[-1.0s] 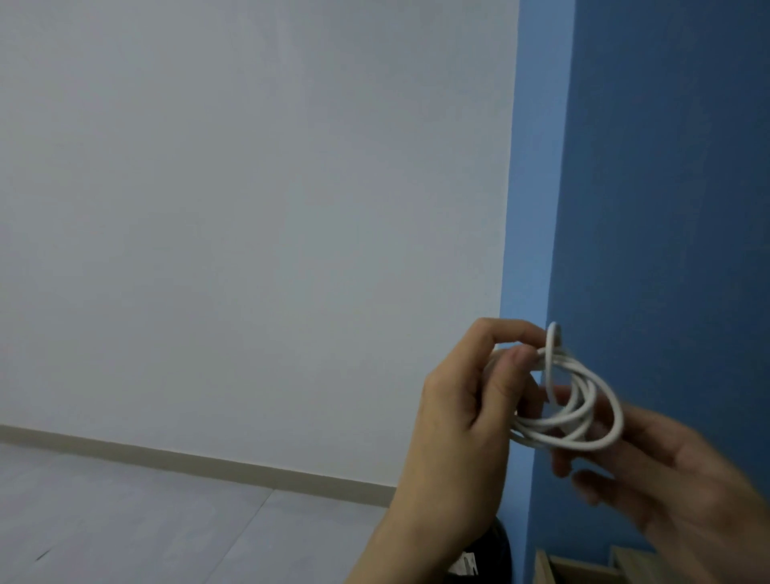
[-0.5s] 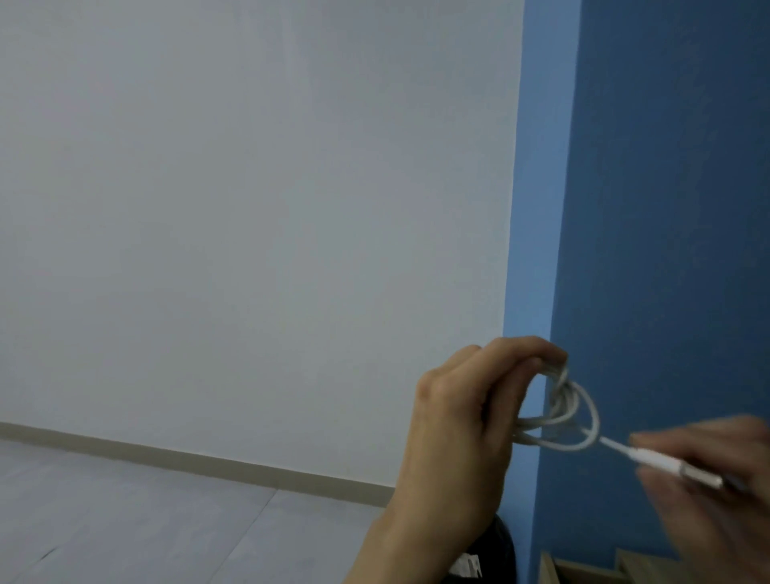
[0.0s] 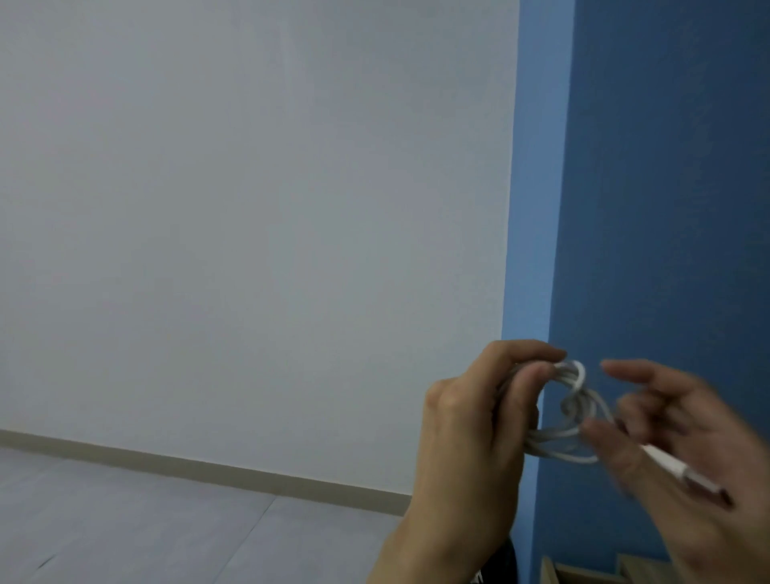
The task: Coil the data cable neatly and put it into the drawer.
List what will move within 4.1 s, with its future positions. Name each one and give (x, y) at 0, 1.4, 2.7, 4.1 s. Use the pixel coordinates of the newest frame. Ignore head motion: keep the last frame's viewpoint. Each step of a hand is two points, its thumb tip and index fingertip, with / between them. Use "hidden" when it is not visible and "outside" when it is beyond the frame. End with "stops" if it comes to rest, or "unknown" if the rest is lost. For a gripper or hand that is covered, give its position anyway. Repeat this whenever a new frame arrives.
white data cable: (565, 409) (569, 385) (568, 414) outside
left hand: (550, 363)/(576, 360) (568, 418)/(524, 437) (544, 375)/(561, 394) outside
right hand: (637, 450)/(574, 369) (556, 423)/(568, 400) (664, 441)/(634, 432) outside

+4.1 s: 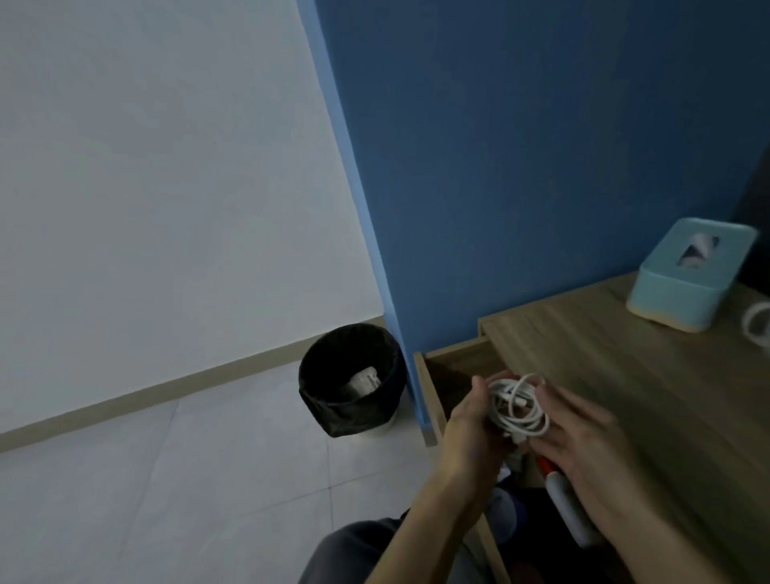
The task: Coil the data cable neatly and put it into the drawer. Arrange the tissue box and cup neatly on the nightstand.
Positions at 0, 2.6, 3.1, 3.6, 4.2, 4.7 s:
light blue tissue box: (691, 272) (691, 272) (691, 272) (701, 270) (725, 271) (750, 261)
white mug with yellow logo: (760, 326) (760, 326) outside outside outside outside
left hand: (480, 377)/(521, 387) (493, 349)/(490, 318) (663, 301)/(683, 259) (691, 280)/(705, 263) (692, 287)/(747, 248) (762, 288)/outside

